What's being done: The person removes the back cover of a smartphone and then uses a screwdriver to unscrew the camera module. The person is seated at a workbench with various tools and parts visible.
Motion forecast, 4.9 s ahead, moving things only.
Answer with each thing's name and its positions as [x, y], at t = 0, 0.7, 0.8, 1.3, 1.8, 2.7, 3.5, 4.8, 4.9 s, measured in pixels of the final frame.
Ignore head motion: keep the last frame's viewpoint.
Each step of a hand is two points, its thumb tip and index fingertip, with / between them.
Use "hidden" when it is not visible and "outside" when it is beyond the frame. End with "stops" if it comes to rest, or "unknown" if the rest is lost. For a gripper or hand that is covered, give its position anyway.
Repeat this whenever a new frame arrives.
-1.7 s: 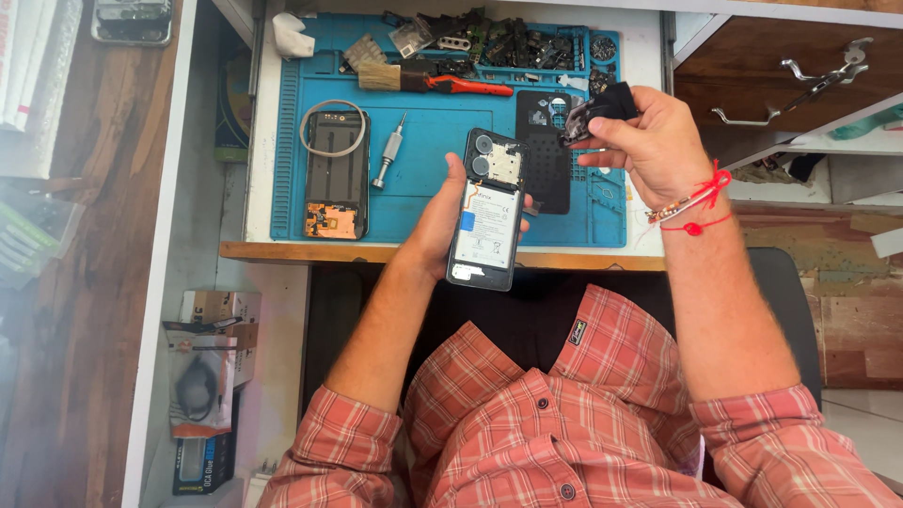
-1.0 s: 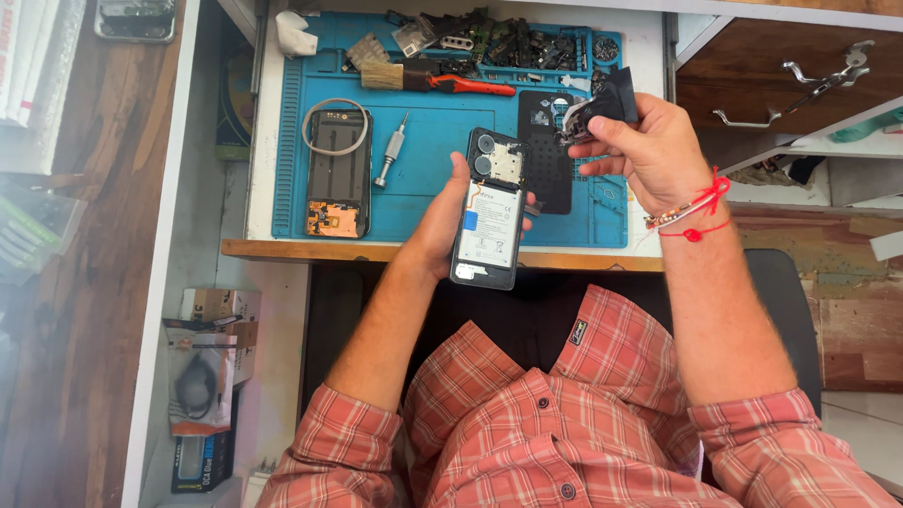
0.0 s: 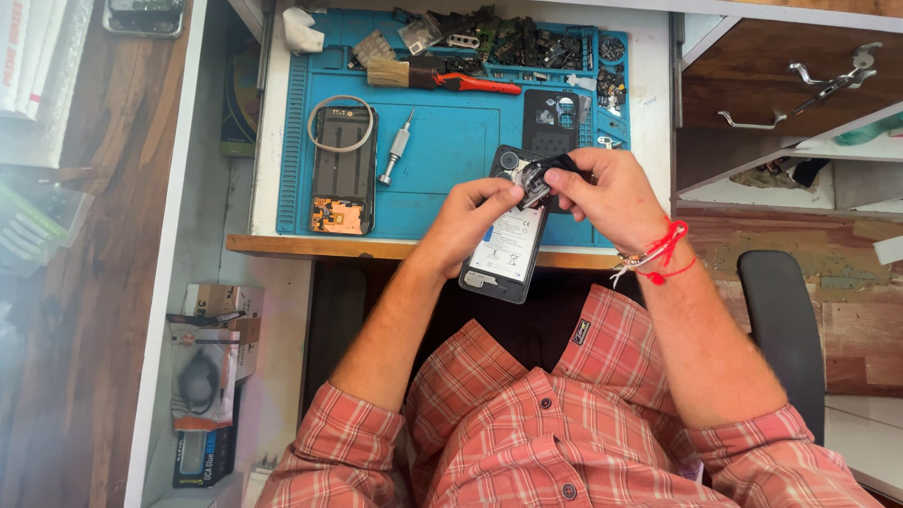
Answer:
opened smartphone with exposed white battery: [506, 226] [500, 214] [501, 213] [498, 209] [509, 223] stops
glossy grey film sheet: [536, 182] [519, 183] [519, 182] [519, 187] [545, 192] [543, 189] [557, 191] [536, 194] [534, 191]
black peel-off film: [560, 167] [529, 152] [532, 155] [539, 171] [570, 159] hidden hidden [823, 113] [798, 164]
left hand: [516, 189]/[527, 199] [504, 182]/[513, 190] [509, 188]/[513, 192] [513, 189]/[507, 196] [529, 202]/[526, 205] [528, 197]/[528, 205] [526, 208]/[526, 209] [526, 202]/[527, 209] [517, 195]/[525, 205]
right hand: [550, 175]/[549, 185] [572, 161]/[578, 156] [555, 173]/[572, 154] [567, 170]/[573, 146] [598, 132]/[601, 119] [576, 189]/[588, 119] [652, 114]/[638, 112] [852, 102]/[817, 101] [830, 132]/[807, 113]

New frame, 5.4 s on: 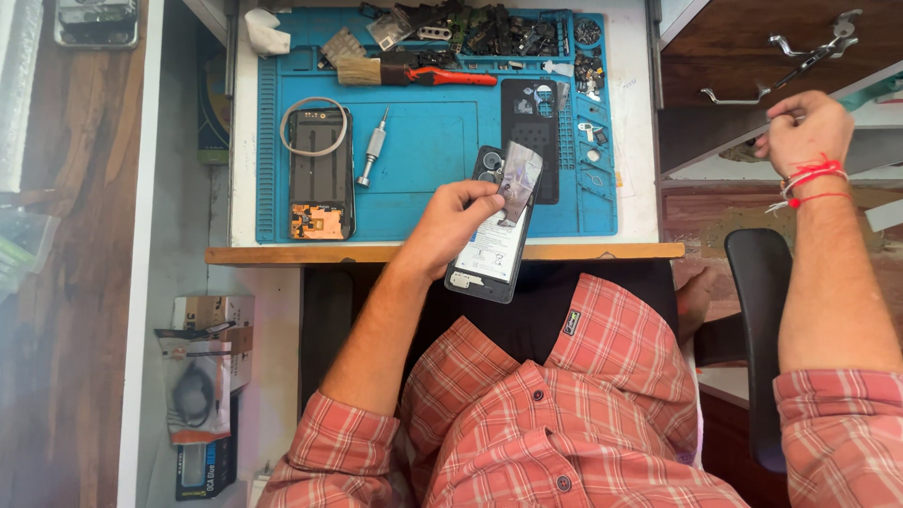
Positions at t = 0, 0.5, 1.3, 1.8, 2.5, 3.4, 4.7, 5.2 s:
opened smartphone with exposed white battery: [491, 226] [491, 227] [497, 230] [486, 210] [462, 192] [496, 241] [435, 192] [381, 176]
glossy grey film sheet: [518, 182] [521, 180] [558, 174] [540, 152] hidden hidden hidden hidden
black phone back cover: [529, 137] [529, 137] [529, 137] [529, 137] [529, 137] [530, 116] [526, 179] [525, 185]
small grey strip: hidden hidden hidden hidden [515, 203] [485, 137] [450, 126] [450, 126]
left hand: [501, 199]/[509, 199] [502, 197]/[512, 198] [523, 216]/[518, 214] [473, 164]/[484, 156] [416, 149]/[400, 132] [448, 164]/[508, 168] [364, 150]/[420, 136] [276, 158]/[364, 110]
right hand: [782, 118]/[773, 121] [773, 111]/[777, 89] [551, 174]/[551, 174] [544, 145]/[549, 130] [558, 167]/[551, 154] [505, 137]/[501, 123] [545, 207]/[538, 169] [461, 137]/[451, 127]

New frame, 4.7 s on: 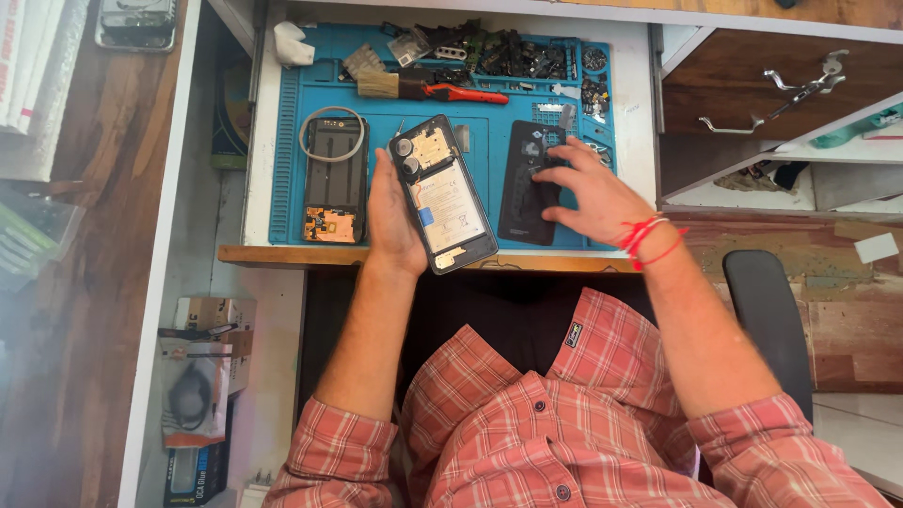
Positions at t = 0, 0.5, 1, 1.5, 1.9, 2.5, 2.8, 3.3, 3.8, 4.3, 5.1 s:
opened smartphone with exposed white battery: [442, 195] [392, 175] [373, 187] [327, 175] [247, 174] [255, 175] [253, 178] [251, 179] [281, 176] [401, 175] [465, 209]
silver precision screwdriver: hidden hidden hidden [392, 154] [400, 163] [370, 137] [376, 129] [364, 133] [563, 164] [547, 205] [545, 222]
phone display assembly with copper patch: [334, 179] [334, 179] [348, 167] [364, 152] [348, 172] [333, 172] [328, 172] [322, 173] [333, 177] stops
left hand: [376, 151]/[430, 140] [293, 152]/[380, 112] [272, 164]/[360, 118] [222, 174]/[291, 106] [152, 197]/[203, 115] [147, 196]/[206, 113] [144, 198]/[203, 116] [145, 200]/[203, 116] [170, 184]/[234, 108] [307, 150]/[390, 103] [383, 161]/[475, 137]
right hand: [546, 215]/[540, 179] [468, 144]/[459, 134] [408, 183]/[402, 171] [417, 157]/[401, 144] [392, 177]/[397, 156] [351, 153]/[376, 129] [353, 147]/[372, 120] [345, 152]/[363, 125] [526, 184]/[581, 162] [538, 223]/[565, 189] [550, 228]/[533, 206]

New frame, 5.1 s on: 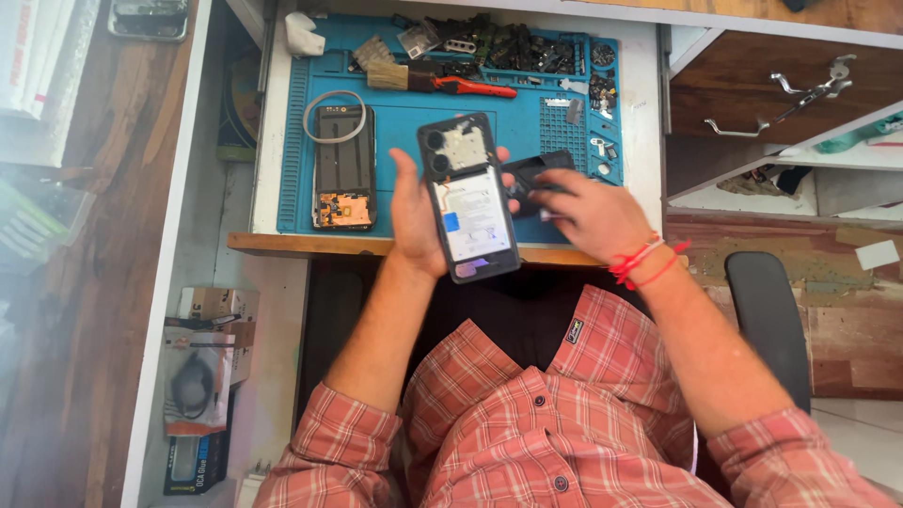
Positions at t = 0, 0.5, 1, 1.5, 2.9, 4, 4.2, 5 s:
opened smartphone with exposed white battery: [468, 198] [492, 209] [498, 212] [503, 216] [501, 216] stops
silver precision screwdriver: [547, 213] [608, 146] [601, 130] [545, 145] [573, 142] [540, 156] stops
left hand: [388, 148]/[480, 126] [444, 148]/[498, 125] [453, 148]/[509, 128] [466, 152]/[520, 134] [461, 152]/[514, 134] [457, 157]/[508, 145] stops
right hand: [552, 220]/[536, 197] [583, 158]/[601, 138] [584, 136]/[650, 95] [538, 154]/[549, 139] [554, 156]/[615, 101] [546, 166]/[543, 128] [549, 164]/[554, 125] [554, 170]/[567, 120]

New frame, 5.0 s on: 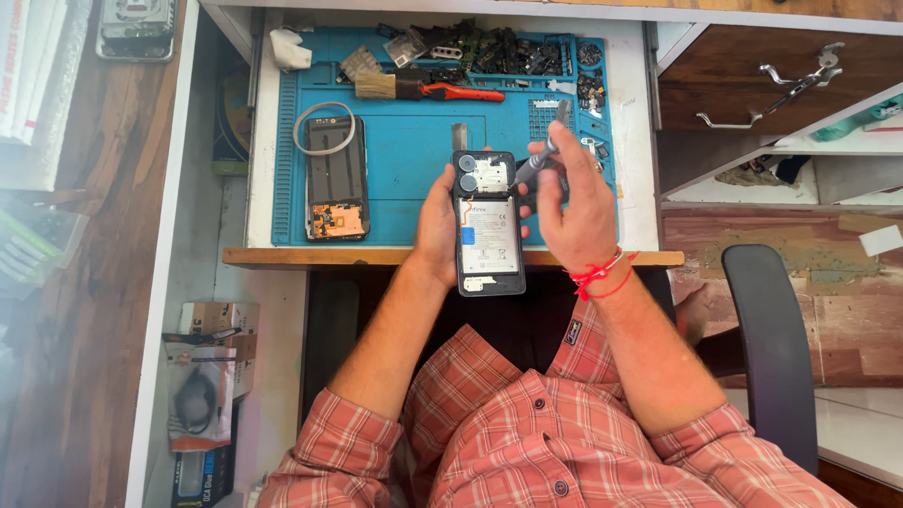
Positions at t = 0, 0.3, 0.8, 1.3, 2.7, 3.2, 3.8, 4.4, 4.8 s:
silver precision screwdriver: [533, 165] [535, 166] [572, 148] [576, 129] [540, 127] [544, 127] [588, 126] [538, 121] [533, 126]
right hand: [543, 175]/[553, 127] [534, 184]/[555, 125] [553, 155]/[572, 124] [554, 134]/[575, 104] [542, 139]/[561, 95] [537, 147]/[567, 91] [571, 128]/[576, 126] [519, 139]/[571, 84] [523, 149]/[564, 89]

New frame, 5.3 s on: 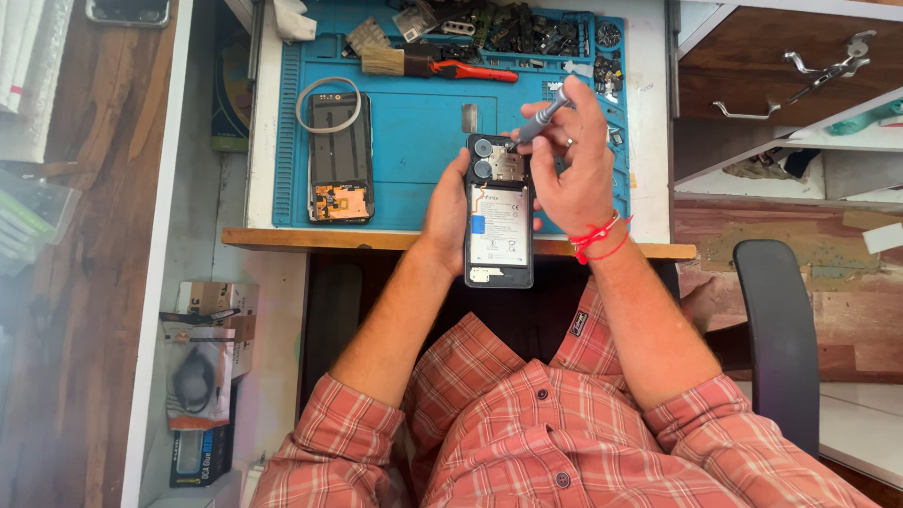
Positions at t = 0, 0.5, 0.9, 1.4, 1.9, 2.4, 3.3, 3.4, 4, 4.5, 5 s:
silver precision screwdriver: [542, 117] [538, 120] [542, 116] [595, 118] [572, 104] [566, 105] [542, 110] [534, 115] [546, 109] [550, 109] [578, 99]
left hand: [465, 149]/[519, 137] [466, 149]/[519, 143] [466, 148]/[520, 141] [466, 150]/[524, 145] [465, 150]/[520, 141] [467, 149]/[526, 148] [470, 149]/[530, 159] [469, 149]/[529, 159] [467, 150]/[525, 150] [469, 149]/[526, 147] [469, 149]/[522, 140]
right hand: [539, 141]/[573, 78] [539, 142]/[568, 79] [530, 148]/[577, 77] [579, 128]/[583, 112] [554, 126]/[617, 65] [549, 130]/[605, 74] [532, 121]/[544, 79] [541, 116]/[540, 78] [549, 123]/[562, 77] [555, 120]/[571, 71] [565, 125]/[611, 62]

